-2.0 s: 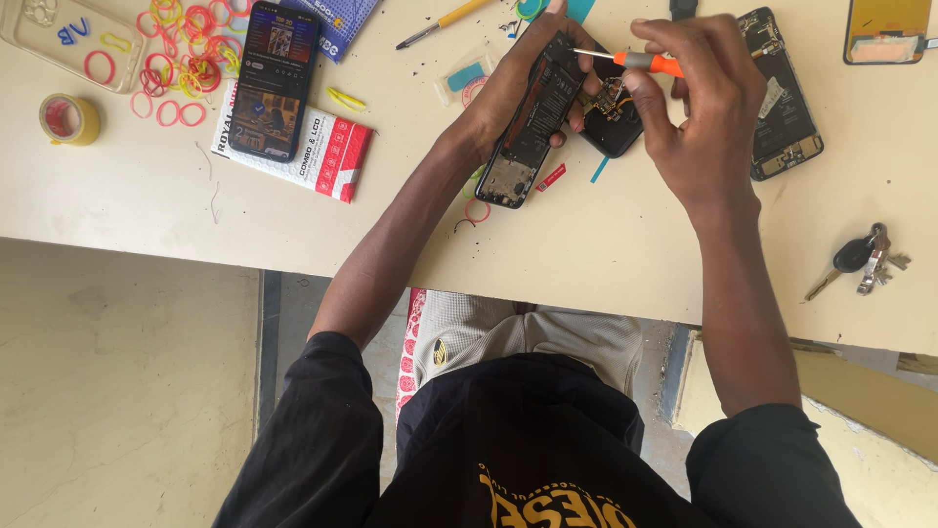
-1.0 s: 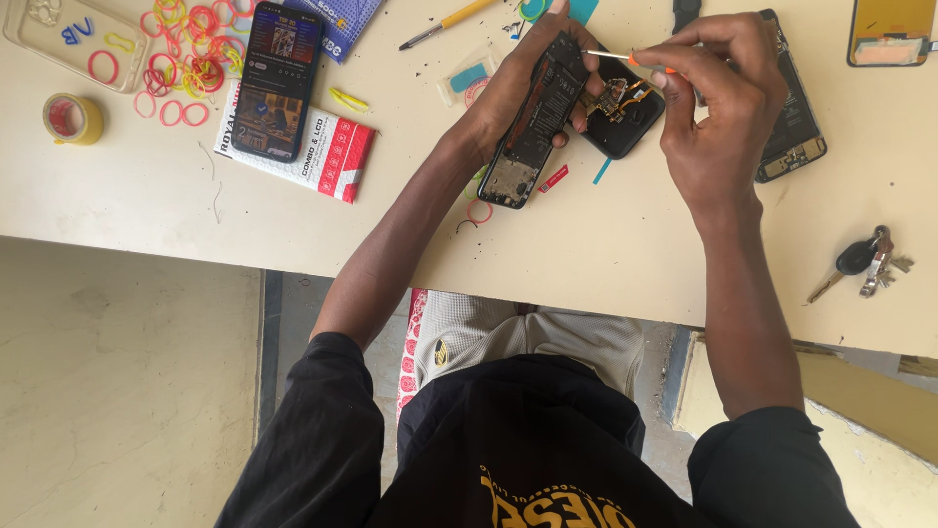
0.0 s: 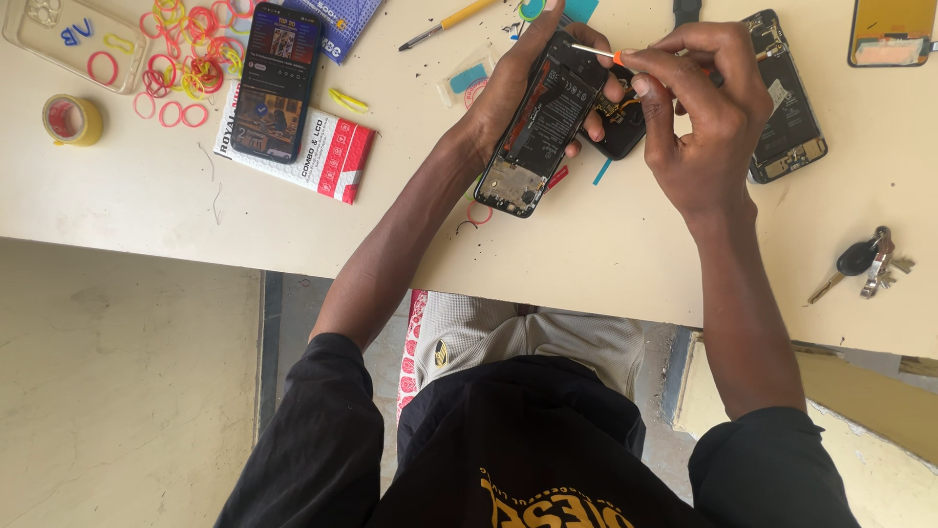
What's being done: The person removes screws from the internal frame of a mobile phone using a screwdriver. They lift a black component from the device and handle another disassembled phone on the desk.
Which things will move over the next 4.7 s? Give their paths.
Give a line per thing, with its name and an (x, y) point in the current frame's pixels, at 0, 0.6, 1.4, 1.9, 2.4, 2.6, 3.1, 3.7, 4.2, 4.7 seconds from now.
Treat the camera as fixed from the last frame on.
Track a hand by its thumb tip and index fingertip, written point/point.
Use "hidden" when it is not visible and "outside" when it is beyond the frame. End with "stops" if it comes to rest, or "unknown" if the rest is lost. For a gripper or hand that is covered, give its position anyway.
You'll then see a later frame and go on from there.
orange and grey screwdriver: (627, 60) (625, 59) (634, 66) (655, 56) (654, 65) (660, 58) (653, 60) (645, 58) stops
left hand: outside/(600, 60) (552, 2)/(604, 55) (566, 13)/(604, 65) (577, 20)/(602, 86) (576, 1)/(600, 57) (576, 2)/(596, 58) outside/(599, 52) (552, 0)/(601, 60) (557, 5)/(599, 49) (552, 6)/(602, 52)
right hand: (648, 73)/(632, 61) (650, 71)/(633, 62) (653, 63)/(646, 55) (653, 51)/(666, 15) (676, 57)/(684, 11) (661, 62)/outside (682, 48)/(703, 7) (653, 71)/(662, 39) (658, 62)/(653, 35) (658, 59)/(648, 33)

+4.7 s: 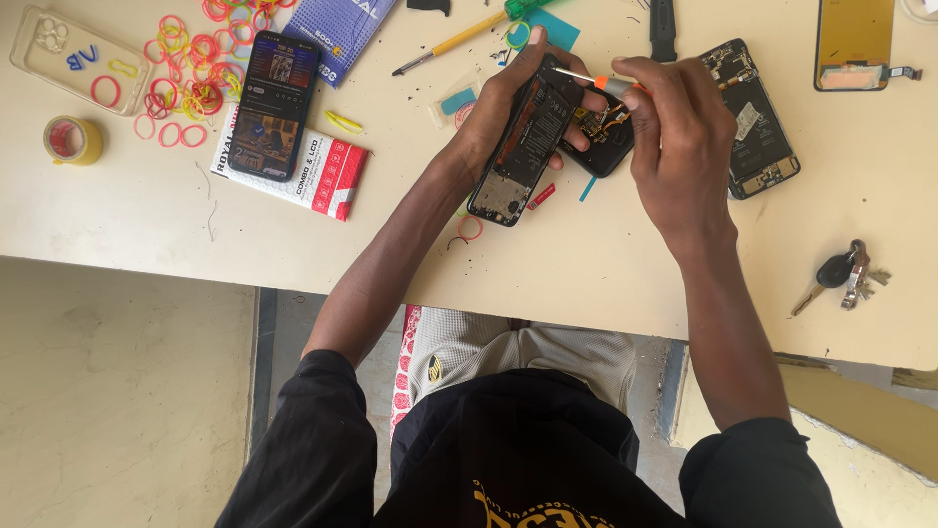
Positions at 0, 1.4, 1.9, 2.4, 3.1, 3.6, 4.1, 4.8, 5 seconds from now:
opened phone frame with battery: (528, 142) (536, 158) (534, 173) (542, 141) (548, 131) (531, 127) stops
orange and grey screwdriver: (616, 88) (618, 120) (606, 130) (652, 84) (616, 109) (594, 114) (603, 107) (587, 104) (587, 103)
black plastic speaker module: (563, 75) (576, 92) (575, 108) (564, 69) (547, 56) (520, 51) (527, 46) stops
left hand: (532, 35)/(581, 77) (552, 34)/(617, 68) (563, 49)/(616, 86) (563, 49)/(593, 52) (517, 26)/(571, 38) (472, 30)/(552, 36) (481, 16)/(556, 28) (486, 19)/(565, 21) (486, 20)/(560, 31)
right hand: (630, 84)/(620, 60) (606, 109)/(594, 85) (591, 133)/(595, 107) (639, 90)/(645, 61) (608, 119)/(592, 94) (590, 144)/(572, 86) (598, 131)/(576, 83) (590, 131)/(578, 81) (600, 125)/(583, 78)

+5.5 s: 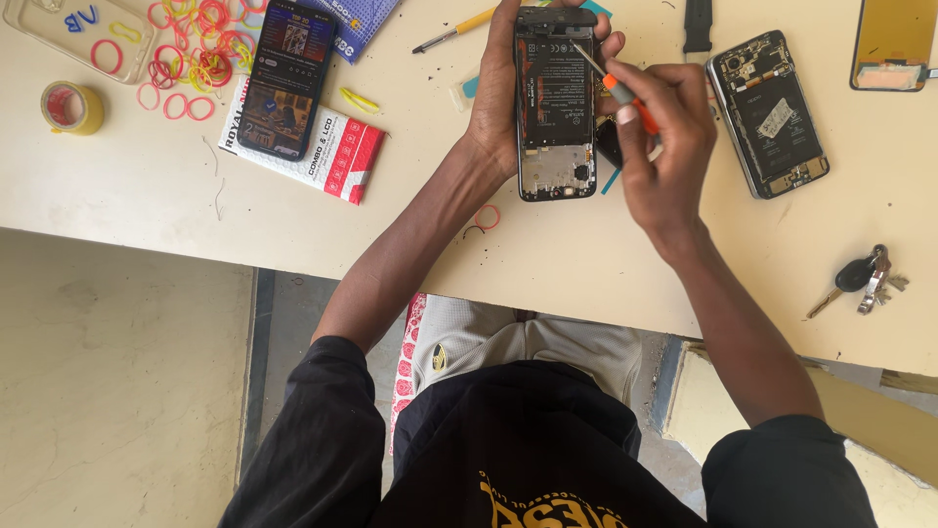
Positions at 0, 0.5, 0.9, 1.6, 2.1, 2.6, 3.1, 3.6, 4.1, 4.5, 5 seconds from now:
opened phone frame with battery: (557, 103) (558, 107) (570, 126) (545, 103) (539, 93) (547, 97) (550, 101) (558, 117) (559, 119) (558, 116) (561, 111)
orange and grey screwdriver: (621, 94) (679, 90) (680, 108) (731, 123) (740, 118) (681, 102) stops
black plastic speaker module: (557, 18) (565, 19) (607, 40) (650, 71) (651, 64) (667, 56) (626, 75) (624, 98) (617, 81) (629, 75) (648, 46)
small circuit board: hidden hidden hidden (553, 31) (543, 19) (555, 21) (558, 24) (572, 48) (564, 41) (561, 40) (557, 30)
left hand: outside/(579, 6) outside/(589, 10) (564, 7)/(622, 18) (521, 0)/(599, 14) outside/(587, 3) outside (580, 31)/(605, 20) (607, 84)/(613, 43) (593, 55)/(610, 40) (589, 62)/(598, 36) (584, 26)/(604, 19)
right hand: (628, 103)/(616, 73) (679, 96)/(683, 83) (648, 78)/(663, 61) (684, 78)/(672, 86) (674, 76)/(670, 82) (680, 80)/(698, 71) (647, 103)/(651, 95) (649, 103)/(642, 92) (638, 87)/(641, 65) (655, 68)/(650, 47) (672, 64)/(682, 34)

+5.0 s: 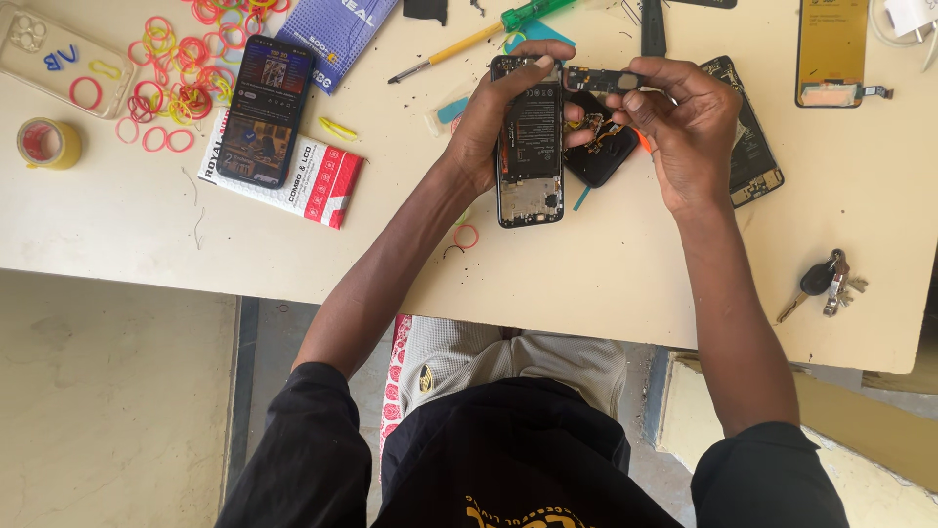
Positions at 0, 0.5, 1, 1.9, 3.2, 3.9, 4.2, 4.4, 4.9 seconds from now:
opened phone frame with battery: (528, 141) (531, 154) (535, 157) (513, 136) (526, 140) (526, 142) (542, 152) (552, 158) (552, 158)
black plastic speaker module: (602, 81) (621, 71) (615, 78) (587, 122) (594, 174) stops
small circuit board: (519, 67) (530, 82) (536, 86) (512, 66) (524, 70) (519, 72) (547, 84) (558, 92) (559, 90)
left hand: (543, 64)/(562, 57) (559, 78)/(565, 87) (565, 81)/(571, 89) (468, 26)/(557, 38) (474, 36)/(577, 57) (492, 42)/(579, 43) (495, 42)/(588, 73) (514, 59)/(588, 94) (530, 56)/(593, 97)
right hand: (627, 95)/(633, 69) (639, 87)/(649, 61) (633, 95)/(644, 66) (604, 116)/(603, 103) (617, 87)/(616, 85) (612, 101)/(610, 95) (585, 109)/(595, 98) (546, 126)/(572, 108) (557, 118)/(572, 109)

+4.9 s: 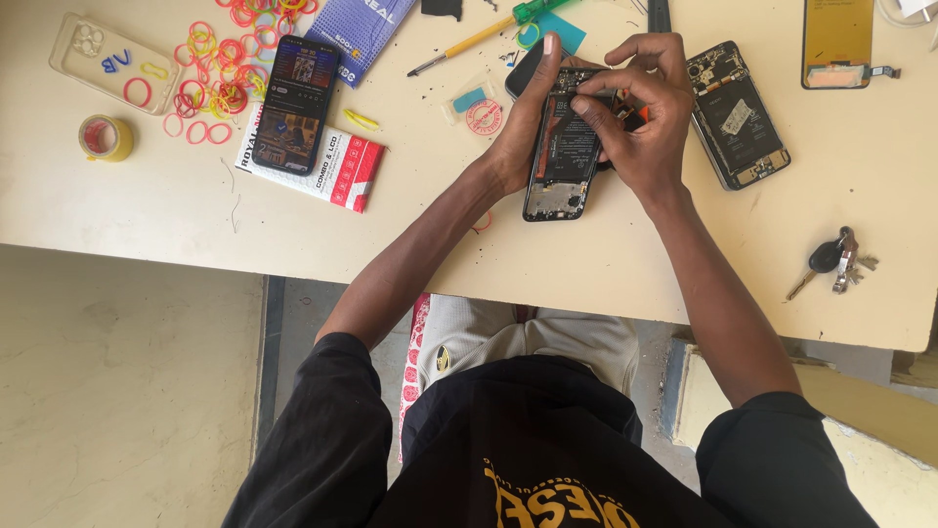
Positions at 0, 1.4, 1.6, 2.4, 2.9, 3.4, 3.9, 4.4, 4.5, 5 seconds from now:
opened phone frame with battery: (567, 145) (554, 133) (541, 123) (550, 135) (542, 118) (550, 130) (535, 107) (542, 117) (543, 115) (586, 98)
black flex ribbon cable: hidden (607, 96) (643, 74) (649, 50) (604, 37) (604, 37) (604, 37) hidden hidden hidden
small circuit board: (575, 79) (564, 67) (546, 55) (565, 66) (544, 47) (561, 62) (523, 38) (524, 51) (523, 48) (539, 44)
left hand: (547, 46)/(608, 86) (531, 38)/(589, 83) (513, 24)/(569, 71) (533, 25)/(614, 77) (502, 15)/(614, 28) (523, 26)/(615, 39) (488, 18)/(552, 5) (484, 34)/(559, 18) (478, 30)/(552, 6) (519, 33)/outside
right hand: (573, 106)/(587, 97) (647, 64)/(674, 51) (676, 49)/(681, 32) (679, 43)/(705, 29) (614, 101)/(603, 99) (604, 91)/(619, 72) (616, 100)/(624, 91) (593, 109)/(591, 106) (582, 133)/(584, 120) (630, 96)/(615, 93)

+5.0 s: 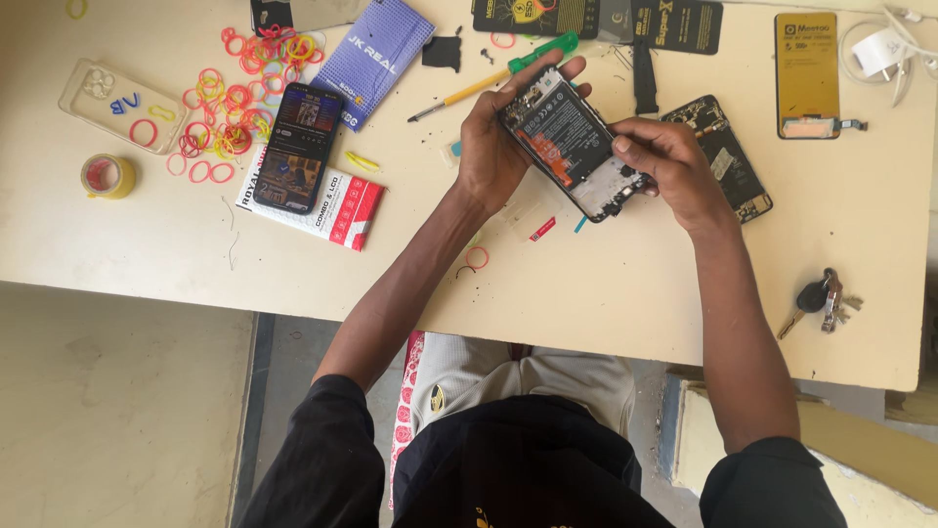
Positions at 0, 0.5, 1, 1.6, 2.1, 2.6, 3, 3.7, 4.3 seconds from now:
opened phone frame with battery: (575, 144) (582, 150) (584, 149) (609, 183) (574, 99) (577, 111) (565, 110) (574, 107) (578, 116)
small circuit board: (531, 97) (533, 119) (538, 118) (549, 209) (553, 165) (551, 169) (631, 136) (603, 136) (618, 129)
left hand: (512, 87)/(558, 50) (516, 78)/(550, 73) (509, 76)/(540, 67) (589, 136)/(622, 180) (522, 85)/(574, 88) (522, 92)/(569, 90) (517, 88)/(576, 92) (570, 115)/(546, 58) (551, 100)/(584, 127)
right hand: (615, 142)/(601, 139) (619, 136)/(615, 132) (625, 131)/(622, 127) (635, 124)/(637, 122) (568, 191)/(554, 166) (569, 189)/(567, 180) (644, 119)/(644, 107) (618, 136)/(616, 122) (627, 126)/(630, 120)

